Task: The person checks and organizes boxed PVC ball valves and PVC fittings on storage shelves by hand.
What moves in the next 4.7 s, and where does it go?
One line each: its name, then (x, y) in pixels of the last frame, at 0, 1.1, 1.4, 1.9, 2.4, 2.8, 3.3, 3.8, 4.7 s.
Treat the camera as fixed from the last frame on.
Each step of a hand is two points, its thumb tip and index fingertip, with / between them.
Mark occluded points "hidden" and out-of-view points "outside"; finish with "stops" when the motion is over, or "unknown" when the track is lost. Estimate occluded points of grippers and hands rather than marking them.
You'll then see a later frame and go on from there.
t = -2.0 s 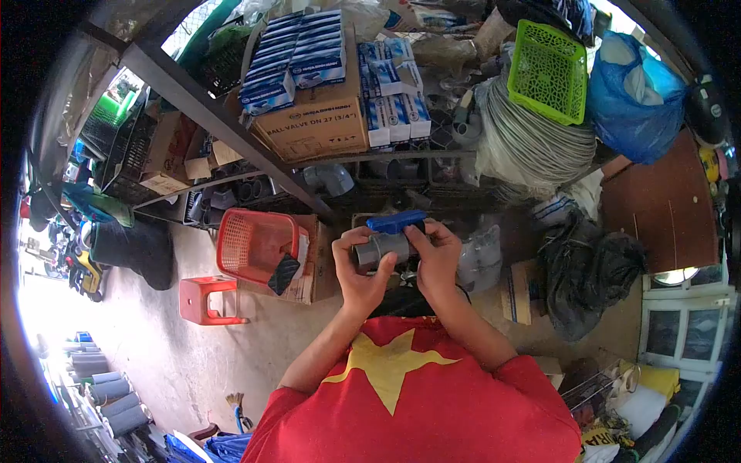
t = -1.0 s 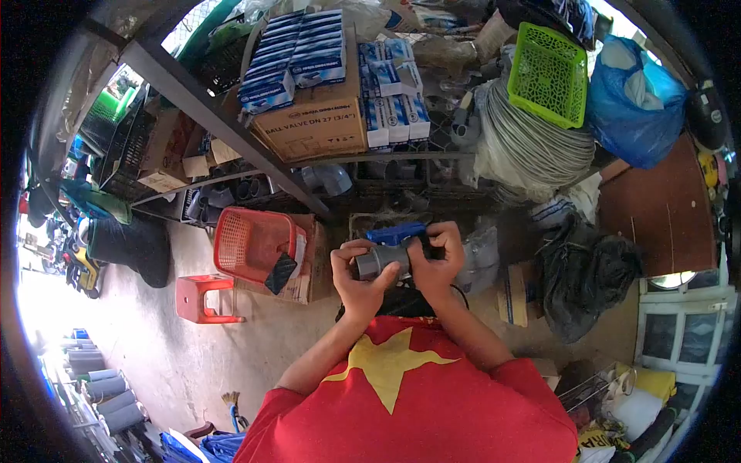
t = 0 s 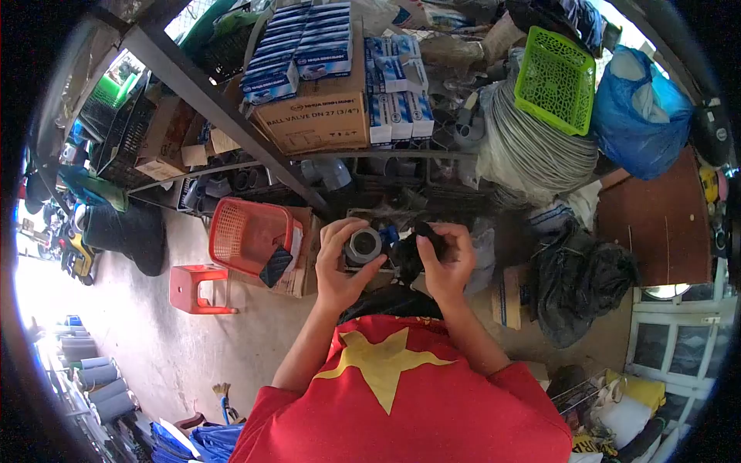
grey PVC ball valve with blue handle: (366, 244) (369, 244) (372, 241) (373, 270) (352, 277) (334, 264) (283, 253) (279, 261) (254, 226)
black wiping cloth: (417, 248) (399, 267) (400, 266) (407, 265) (419, 258) (360, 267) (304, 246) (298, 270) (284, 258)
left hand: (379, 255)/(364, 223) (364, 243)/(369, 229) (367, 232)/(375, 230) (391, 280)/(368, 249) (365, 292)/(352, 253) (351, 274)/(336, 242) (311, 270)/(289, 232) (289, 290)/(281, 243) (238, 232)/(242, 215)
right hand: (421, 237)/(432, 233) (386, 275)/(395, 250) (384, 272)/(397, 248) (389, 262)/(392, 255) (421, 237)/(440, 223) (354, 268)/(350, 251) (303, 263)/(299, 246) (289, 288)/(294, 265) (282, 232)/(277, 226)

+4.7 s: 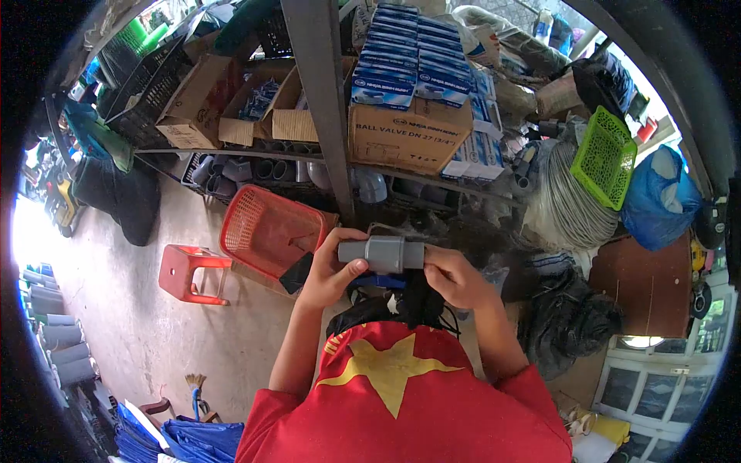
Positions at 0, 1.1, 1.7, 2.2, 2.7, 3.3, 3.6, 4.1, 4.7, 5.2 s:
grey PVC ball valve with blue handle: (383, 255) (395, 270) (400, 267) (328, 249) (394, 282) (499, 254) (537, 260) (529, 267) (504, 257) (536, 268)
black wiping cloth: (419, 296) (436, 300) (445, 277) (508, 186) (478, 156) (547, 240) (564, 279) (536, 293) (509, 290) (534, 294)
blue and white valve box: (485, 116) (485, 116) (485, 116) (485, 116) (480, 105) (523, 209) (550, 244) (526, 273) (495, 270) (519, 276)
left hand: (367, 260)/(362, 237) (383, 270)/(375, 246) (379, 262)/(377, 252) (334, 268)/(315, 252) (411, 300)/(388, 272) (501, 281)/(496, 230) (529, 281)/(544, 236) (527, 268)/(525, 244) (502, 258)/(502, 248) (532, 288)/(523, 249)
right hand: (422, 269)/(410, 260) (423, 301)/(415, 289) (435, 283)/(434, 268) (508, 143)/(504, 159) (492, 127)/(494, 130) (558, 198)/(550, 203) (572, 249)/(564, 245) (545, 263)/(534, 265) (493, 295)/(511, 267) (521, 284)/(537, 257)

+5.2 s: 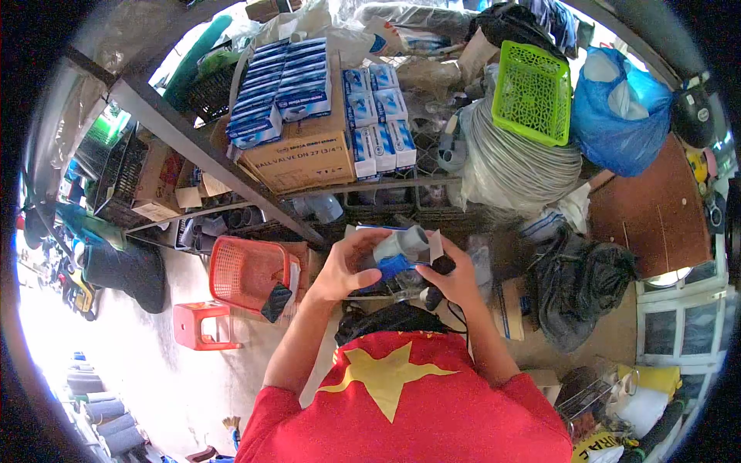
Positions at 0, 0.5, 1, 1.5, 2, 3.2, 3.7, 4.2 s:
grey PVC ball valve with blue handle: (397, 249) (397, 252) (399, 266) (386, 279) (395, 269) hidden hidden hidden
black wiping cloth: (439, 275) (448, 286) (443, 292) (434, 294) (429, 301) (439, 298) (433, 303) (418, 302)
blue and white valve box: (399, 262) (409, 261) (403, 281) (389, 285) (394, 281) (398, 286) (390, 293) (377, 298)
left hand: (379, 274)/(388, 232) (391, 271)/(394, 236) (385, 282)/(387, 251) (378, 291)/(388, 263) (373, 296)/(362, 259) (374, 286)/(372, 268) (370, 292)/(372, 280) (378, 300)/(374, 287)
right hand: (419, 268)/(430, 234) (426, 283)/(437, 250) (421, 291)/(432, 263) (413, 293)/(422, 265) (421, 287)/(429, 251) (423, 295)/(431, 255) (414, 301)/(423, 264) (395, 307)/(403, 269)

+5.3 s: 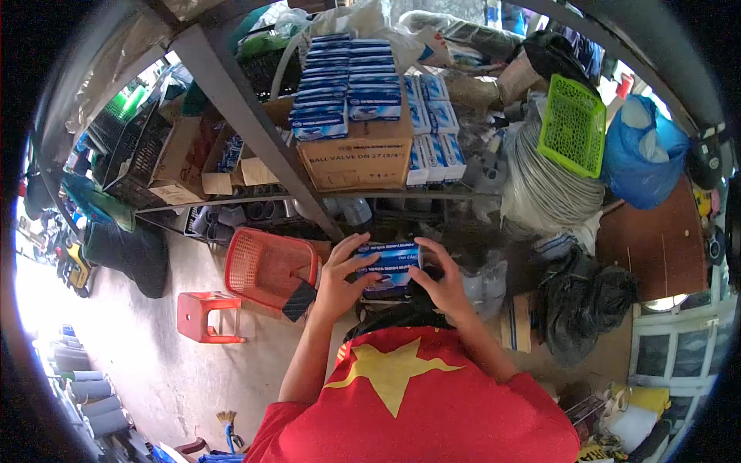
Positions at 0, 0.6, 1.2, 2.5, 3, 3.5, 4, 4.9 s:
black wiping cloth: (430, 278) (411, 202) (394, 164) (372, 161) (372, 166) (368, 159) (367, 157) (393, 233)
blue and white valve box: (388, 266) (388, 158) (374, 125) (373, 116) stops
left hand: (375, 277)/(376, 256) (308, 275)/(297, 252) (310, 295)/(300, 275) (324, 280)/(316, 259) (321, 278)/(313, 258) (325, 279)/(317, 260) (325, 282)/(318, 262) (336, 378)/(337, 378)
right hand: (410, 272)/(417, 242) (415, 165)/(433, 142) (391, 132)/(405, 114) (368, 147)/(372, 127) (369, 153)/(369, 123) (365, 149)/(367, 118) (365, 151)/(369, 116) (398, 230)/(397, 222)

